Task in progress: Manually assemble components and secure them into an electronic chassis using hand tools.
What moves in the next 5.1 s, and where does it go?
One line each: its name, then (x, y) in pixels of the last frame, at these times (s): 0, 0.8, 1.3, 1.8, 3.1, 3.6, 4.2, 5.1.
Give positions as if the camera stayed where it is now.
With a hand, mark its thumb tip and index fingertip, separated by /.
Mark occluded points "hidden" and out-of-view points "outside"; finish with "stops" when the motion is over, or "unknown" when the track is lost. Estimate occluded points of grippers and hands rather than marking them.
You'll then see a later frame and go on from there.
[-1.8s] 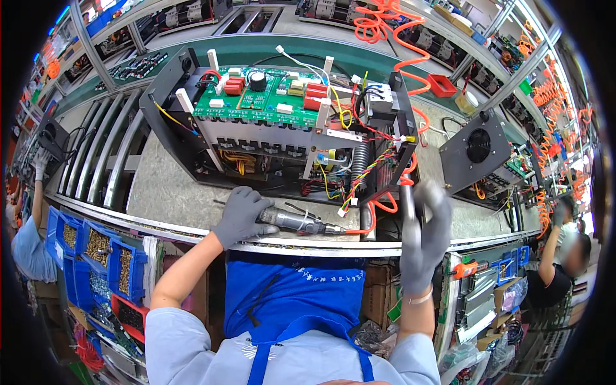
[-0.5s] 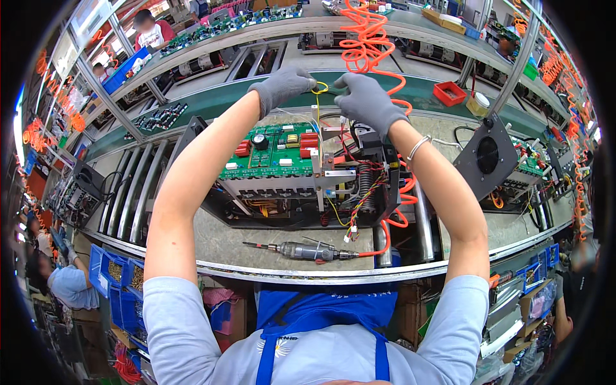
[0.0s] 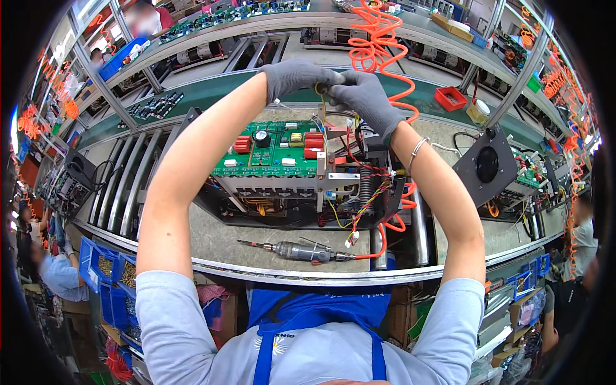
yellow wire: (321, 92) (325, 90) (327, 81) (330, 103) (335, 100) stops
white wire with connector: (298, 110) (298, 110) (298, 110) (298, 110) (299, 115) (328, 102) (335, 163) (341, 231)
left hand: (336, 79)/(329, 86) (322, 89)/(317, 90) (323, 77)/(323, 73) (332, 88)/(335, 83) (276, 103)/(290, 99) (330, 105)/(339, 102) (367, 224)/(360, 190) (282, 288)/(275, 265)
right hand: (330, 89)/(330, 87) (331, 103)/(331, 93) (331, 97)/(333, 97) (336, 94)/(342, 98) (321, 129)/(334, 110) (336, 120)/(341, 124) (371, 223)/(374, 220) (358, 123)/(363, 116)

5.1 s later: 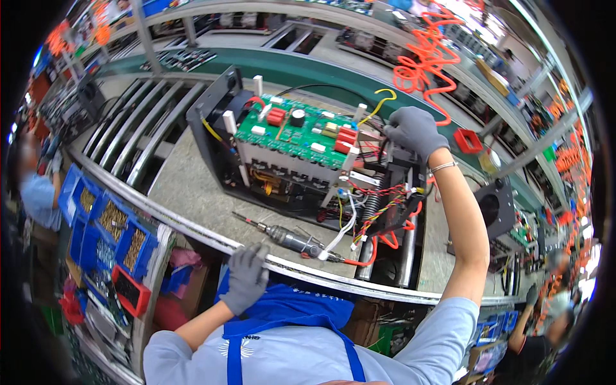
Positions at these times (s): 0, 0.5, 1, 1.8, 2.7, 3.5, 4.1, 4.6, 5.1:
pneumatic screwdriver: (295, 242) (295, 242) (295, 242) (295, 242) (295, 242) (295, 242) (295, 242) (296, 240) (339, 280)
rectangular metal plate: hidden hidden hidden (100, 325) (217, 250) (380, 168) (373, 162) (370, 167) (370, 167)
left hand: (264, 272)/(265, 247) (260, 286)/(253, 263) (262, 286)/(258, 267) (97, 323)/(89, 324) (209, 246)/(206, 243) (349, 223)/(368, 204) (345, 256)/(356, 233) (297, 237)/(303, 218) (317, 287)/(324, 267)
right hand: (386, 133)/(392, 129) (383, 135)/(386, 128) (398, 124)/(401, 121) (392, 109)/(399, 103) (267, 278)/(260, 268) (394, 186)/(375, 190) (366, 187)/(355, 180) (358, 249)/(341, 232) (313, 285)/(311, 277)

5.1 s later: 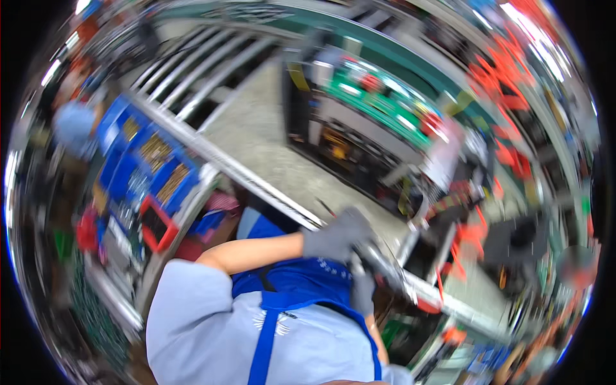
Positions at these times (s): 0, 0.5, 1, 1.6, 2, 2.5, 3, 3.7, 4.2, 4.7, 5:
pneumatic screwdriver: (378, 262) (416, 261) (413, 238) (457, 306) (481, 338) (488, 311) (526, 279) (542, 210) (535, 157) (530, 136) (542, 145)
left hand: (357, 262)/(372, 244) (245, 185)/(237, 165) (170, 223)/(167, 219) (141, 198)/(150, 191) (378, 201)/(393, 207) (396, 197)/(408, 208) (434, 182)/(438, 201) (442, 178)/(443, 187) (439, 176)/(440, 186) (441, 176)/(442, 184) (428, 185)/(435, 187)
right hand: (353, 260)/(352, 251) (393, 245)/(410, 227) (389, 228)/(403, 207) (448, 311)/(486, 277) (473, 343)/(519, 323) (484, 319)/(528, 284) (530, 272)/(563, 240) (539, 182)/(555, 163) (525, 136)/(529, 117) (523, 117)/(520, 103) (537, 128)/(534, 105)

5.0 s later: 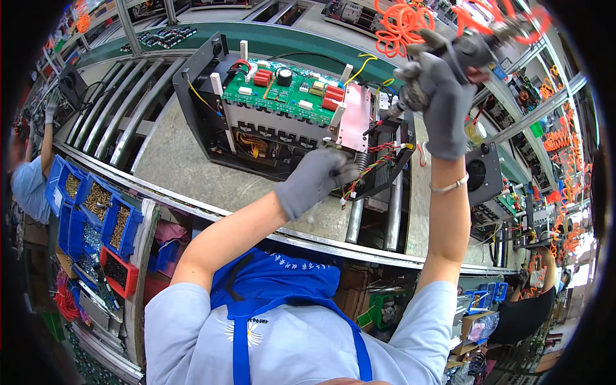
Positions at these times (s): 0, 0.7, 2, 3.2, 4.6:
pneumatic screwdriver: (445, 72) (444, 210) (461, 148) (459, 150) (405, 34)
left hand: (342, 154)/(349, 154) (309, 172)/(323, 168) (313, 157)/(333, 165) (305, 153)/(322, 164) (266, 198)/(280, 196)
right hand: (432, 57)/(425, 37) (441, 206)/(466, 144) (447, 113)/(471, 78) (468, 136)/(461, 58) (386, 23)/(388, 13)

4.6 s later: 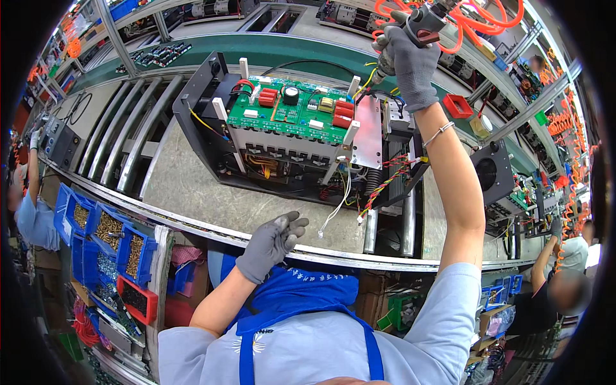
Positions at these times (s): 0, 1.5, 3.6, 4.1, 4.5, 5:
pneumatic screwdriver: (409, 40) (479, 224) hidden hidden hidden hidden
left hand: (282, 219)/(294, 215) (333, 174)/(352, 176) (276, 239)/(284, 229) (132, 259)/(136, 252) (107, 283)/(105, 270) (136, 294)/(129, 284)
right hand: (388, 30)/(389, 18) (481, 230)/(509, 170) (459, 247)/(462, 234) (468, 232)/(481, 219) (414, 213)/(430, 200) (247, 243)/(251, 215)

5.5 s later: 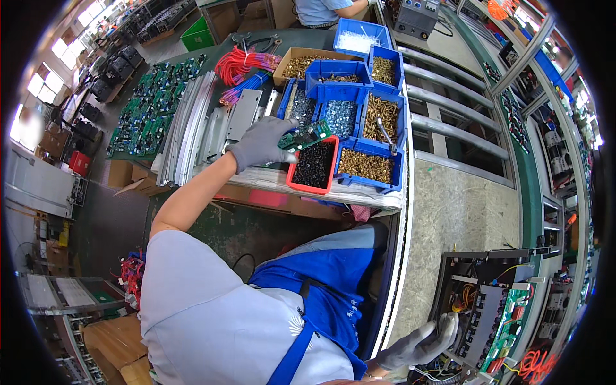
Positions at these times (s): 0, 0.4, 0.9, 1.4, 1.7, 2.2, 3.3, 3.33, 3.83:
small green circuit board: (305, 136) (303, 135) (426, 329) outside outside outside (479, 376) stops
left hand: (296, 156)/(296, 121) (300, 158)/(301, 124) (402, 321)/(452, 319) outside/(502, 365) (467, 376)/(478, 355) outside/(466, 379) (417, 350)/(426, 341) (416, 349)/(425, 341) (410, 348)/(419, 341)
right hand: (436, 327)/(453, 318) (433, 344)/(449, 335) (403, 344)/(420, 335) outside outside outside (481, 380)/(484, 374) stops

